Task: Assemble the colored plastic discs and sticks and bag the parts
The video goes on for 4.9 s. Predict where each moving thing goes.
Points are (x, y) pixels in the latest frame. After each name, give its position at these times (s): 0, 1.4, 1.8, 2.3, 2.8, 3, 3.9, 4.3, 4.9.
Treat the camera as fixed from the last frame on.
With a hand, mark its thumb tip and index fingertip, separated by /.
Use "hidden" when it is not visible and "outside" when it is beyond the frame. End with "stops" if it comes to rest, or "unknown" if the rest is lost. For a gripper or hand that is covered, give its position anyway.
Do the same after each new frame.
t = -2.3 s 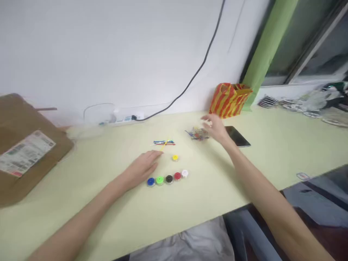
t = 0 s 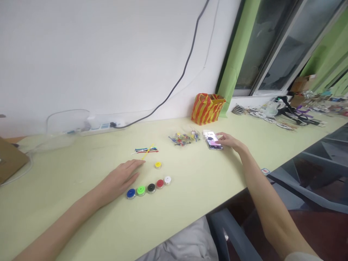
right hand: (215, 143)/(215, 137) (213, 144)/(214, 135) (213, 141)/(215, 136) (215, 140)/(216, 136) (214, 140)/(216, 135) (214, 138)/(217, 135) (214, 141)/(217, 135) (206, 141)/(216, 128) (210, 144)/(218, 128)

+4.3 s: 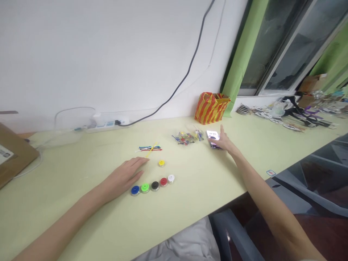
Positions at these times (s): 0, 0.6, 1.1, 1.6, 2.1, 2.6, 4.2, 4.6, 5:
yellow plastic disc: (162, 163) (162, 163) (162, 163) (171, 170) (182, 177) (179, 177) stops
clear plastic parts bag: (182, 138) (182, 138) (182, 138) (182, 138) (182, 138) (181, 139) (166, 137) (172, 137) (177, 142)
left hand: (144, 171)/(150, 162) (143, 173)/(150, 164) (133, 165)/(139, 166) (137, 168)/(143, 169) (137, 167)/(144, 168) (118, 156)/(124, 154) (156, 151)/(156, 142) (147, 148)/(150, 138) (147, 143)/(145, 135)
right hand: (209, 140)/(220, 127) (214, 143)/(222, 128) (185, 140)/(181, 134) (162, 167)/(163, 167) (180, 181)/(180, 176) (188, 132)/(185, 127) (175, 133)/(176, 138) (179, 132)/(179, 137) (180, 133)/(180, 136)

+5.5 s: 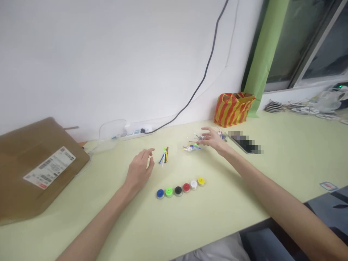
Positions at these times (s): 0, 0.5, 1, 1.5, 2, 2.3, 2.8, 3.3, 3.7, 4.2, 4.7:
clear plastic parts bag: (192, 144) (195, 143) (197, 135) (163, 148) (131, 154) (125, 162) (131, 159) hidden hidden hidden hidden
black disc on a stick: hidden hidden (188, 148) hidden hidden hidden (188, 148) (193, 147) (197, 146) stops
left hand: (152, 159)/(155, 152) (157, 161)/(160, 154) (158, 162)/(162, 154) (143, 152)/(171, 152) (129, 152)/(125, 147) (128, 159)/(120, 146) (145, 167)/(144, 157) (144, 166)/(142, 157) (145, 166)/(143, 157) (162, 157)/(162, 148) (168, 156)/(169, 153)
right hand: (199, 143)/(202, 130) (207, 130)/(210, 129) (204, 127)/(206, 116) (182, 163)/(159, 163) (181, 160)/(167, 149) (189, 152)/(179, 138) (190, 151)/(184, 143) (181, 156)/(173, 150) (184, 155)/(177, 148) (187, 155)/(185, 157) (182, 160)/(174, 163)

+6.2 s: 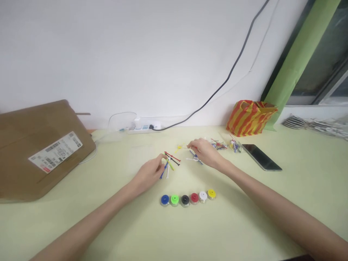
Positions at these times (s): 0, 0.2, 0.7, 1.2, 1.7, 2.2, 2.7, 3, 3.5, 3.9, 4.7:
yellow plastic disc: (179, 146) (179, 146) (179, 146) (187, 152) (194, 158) (191, 157) (188, 158) (172, 160) (174, 168) (165, 162) (156, 202)
yellow plastic stick: (183, 147) (183, 147) (183, 147) (189, 156) (195, 164) (190, 153) (189, 153) (173, 157) (184, 161) (184, 159) (181, 160)
left hand: (165, 164)/(168, 163) (167, 162)/(171, 161) (158, 172)/(174, 162) (158, 173)/(172, 162) (177, 183)/(175, 160) (179, 172)/(184, 162) (178, 171)/(182, 166) (175, 166)/(171, 159) (174, 169)/(176, 167) (167, 163)/(167, 161) (156, 210)/(156, 206)
right hand: (194, 148)/(189, 150) (199, 151)/(194, 153) (198, 155)/(195, 155) (179, 150)/(175, 150) (195, 155)/(193, 156) (189, 160)/(189, 157) (188, 156)/(188, 155) (171, 156)/(175, 158) (180, 168)/(185, 166) (181, 153)/(181, 156) (193, 154)/(188, 153)

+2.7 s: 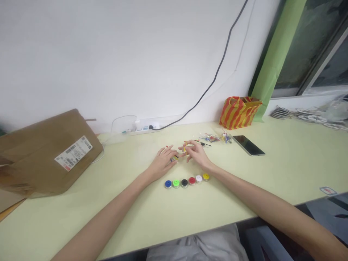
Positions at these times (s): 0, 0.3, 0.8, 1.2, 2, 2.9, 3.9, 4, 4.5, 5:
blue plastic disc: (168, 184) (168, 184) (168, 184) (168, 184) (168, 184) (168, 184) (168, 184) (168, 184) (165, 183) (147, 192)
yellow plastic disc: (184, 149) (172, 151) (173, 158) (166, 155) (160, 184) (161, 184) (160, 167) (158, 165) (156, 164) (154, 164)
yellow plastic stick: (185, 146) (172, 149) (181, 152) (182, 152) (179, 153) (179, 153) hidden hidden hidden hidden
left hand: (177, 161)/(180, 157) (174, 157)/(170, 152) (173, 159)/(175, 158) (168, 156)/(167, 154) (161, 190)/(160, 188) (164, 191)/(158, 186) (162, 169)/(160, 168) (161, 167)/(159, 167) (157, 167)/(156, 166) (156, 166)/(155, 166)
right hand: (184, 148)/(184, 148) (170, 148)/(174, 149) (178, 156)/(182, 155) (178, 146)/(179, 149) (189, 147)/(185, 146) (192, 146)/(189, 142) (197, 191)/(180, 175) (193, 195)/(175, 179) (183, 205)/(163, 187) (165, 212)/(144, 199)

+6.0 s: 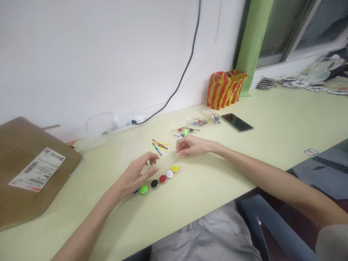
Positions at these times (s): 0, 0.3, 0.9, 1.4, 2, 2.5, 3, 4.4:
yellow plastic disc: (179, 154) (183, 162) (181, 165) (184, 169) (178, 158) stops
white plastic disc: (180, 140) (180, 140) (180, 140) (180, 140) (181, 139) (177, 142) (158, 159) (153, 163)
white plastic stick: (176, 142) (176, 142) (176, 142) (176, 142) (176, 142) (171, 143) (163, 159) (182, 152)
left hand: (160, 167)/(160, 162) (159, 189)/(154, 177) (148, 198)/(150, 186) (158, 181)/(159, 181) (153, 164)/(156, 173) (155, 161)/(159, 164) (161, 162)/(163, 160) (153, 165)/(153, 164)
right hand: (176, 158)/(180, 156) (181, 164)/(182, 162) (179, 178)/(173, 170) (186, 178)/(177, 169) (183, 140)/(179, 136) (172, 141)/(173, 143) (164, 160)/(156, 154) (178, 154)/(182, 153)

